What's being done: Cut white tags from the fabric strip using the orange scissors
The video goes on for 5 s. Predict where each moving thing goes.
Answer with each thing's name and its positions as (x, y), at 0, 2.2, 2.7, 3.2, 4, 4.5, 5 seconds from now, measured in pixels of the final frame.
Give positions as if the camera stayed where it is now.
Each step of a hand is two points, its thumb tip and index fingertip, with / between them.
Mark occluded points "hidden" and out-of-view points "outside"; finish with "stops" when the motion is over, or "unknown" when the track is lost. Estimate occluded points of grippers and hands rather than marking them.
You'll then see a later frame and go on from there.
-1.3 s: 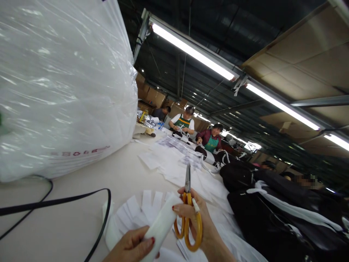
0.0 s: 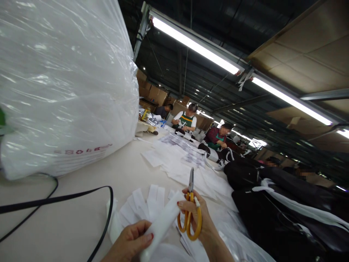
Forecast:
orange-handled scissors: (190, 202) (169, 254) (166, 254) (163, 254) (160, 251) (174, 258) (185, 243)
white fabric strip: (162, 224) (151, 228) (152, 224) (148, 232) (142, 231) (140, 245) (168, 241)
left hand: (156, 234)/(155, 236) (152, 231)/(150, 232) (151, 229)/(147, 235) (145, 233)/(146, 235) (141, 237)/(147, 238) (148, 234)/(145, 240) (169, 244)/(170, 244)
right hand: (180, 202)/(185, 193) outside unknown

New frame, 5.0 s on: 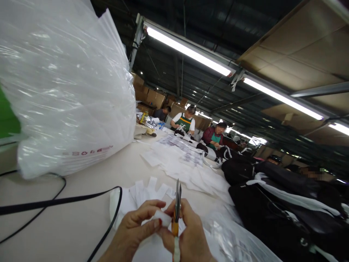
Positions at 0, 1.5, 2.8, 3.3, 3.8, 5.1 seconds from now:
orange-handled scissors: (176, 222) (259, 212) hidden (196, 232) (190, 231) (189, 228)
white fabric strip: (161, 221) (220, 224) (187, 211) (182, 211) (176, 211) (167, 217)
left hand: (162, 221)/(163, 223) (223, 227)/(216, 238) (187, 209)/(186, 222) (184, 208)/(184, 226) (177, 207)/(177, 220) (167, 217)/(171, 225)
right hand: (162, 230)/(169, 216) (246, 210)/(249, 202) unknown

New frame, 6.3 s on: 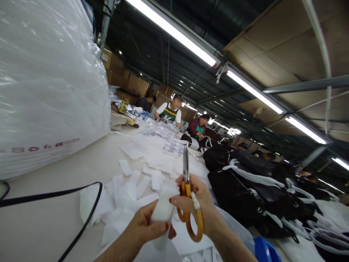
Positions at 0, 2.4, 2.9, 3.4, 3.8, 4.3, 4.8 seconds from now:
orange-handled scissors: (188, 194) (189, 186) (179, 207) (167, 230) (168, 228) (163, 228) (159, 225)
white fabric strip: (162, 216) (159, 207) (156, 207) (152, 207) (152, 208) (147, 213) (136, 222)
left hand: (170, 222)/(174, 214) (152, 216)/(147, 225) unknown
right hand: (171, 201)/(179, 186) (180, 184)/(184, 179) unknown

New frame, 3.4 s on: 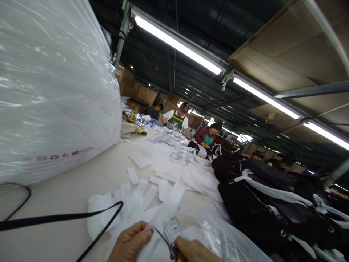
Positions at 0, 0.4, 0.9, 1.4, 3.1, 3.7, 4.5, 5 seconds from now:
orange-handled scissors: (174, 250) (176, 247) (171, 248) (166, 243) (190, 231) (252, 212) (220, 201) (203, 225)
white fabric strip: (159, 222) (158, 223) (153, 229) (142, 237) (164, 258) (213, 259) (191, 247) (155, 225)
left hand: (156, 227)/(153, 235) (153, 228)/(151, 237) (152, 228)/(150, 234) (147, 227)/(144, 233) (169, 247)/(170, 249) outside (194, 256)/(188, 261) (157, 224)/(154, 234)
right hand: outside outside/(170, 255) outside (159, 259)/(169, 261) (171, 258)/(178, 228) (237, 221)/(235, 200) (209, 210)/(209, 194) (191, 233)/(191, 221)

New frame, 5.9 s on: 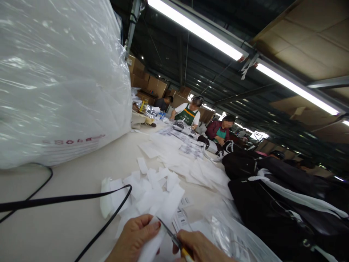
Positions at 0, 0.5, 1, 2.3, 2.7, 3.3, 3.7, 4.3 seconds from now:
orange-handled scissors: (180, 245) (176, 242) (171, 236) (182, 249) (185, 231) (238, 246) outside (248, 256)
white fabric strip: (155, 234) (149, 238) (142, 236) (148, 253) (142, 248) outside outside outside
left hand: (166, 220)/(164, 228) (163, 219)/(159, 225) (153, 220)/(151, 229) (165, 231)/(166, 237) (161, 223)/(159, 232) (213, 258)/(213, 237) unknown
right hand: outside/(181, 259) outside/(178, 260) (158, 252)/(166, 253) outside/(169, 261) (175, 238)/(172, 237) outside/(217, 223) outside/(309, 234) (234, 250)/(234, 226)

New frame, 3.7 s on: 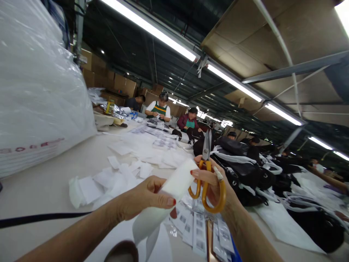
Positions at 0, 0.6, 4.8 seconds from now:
orange-handled scissors: (206, 170) (179, 185) hidden
white fabric strip: (164, 200) (134, 215) hidden
left hand: (177, 203)/(179, 206) (144, 209)/(138, 215) (119, 194)/(101, 202)
right hand: (193, 171)/(197, 161) (169, 183)/(174, 175) unknown

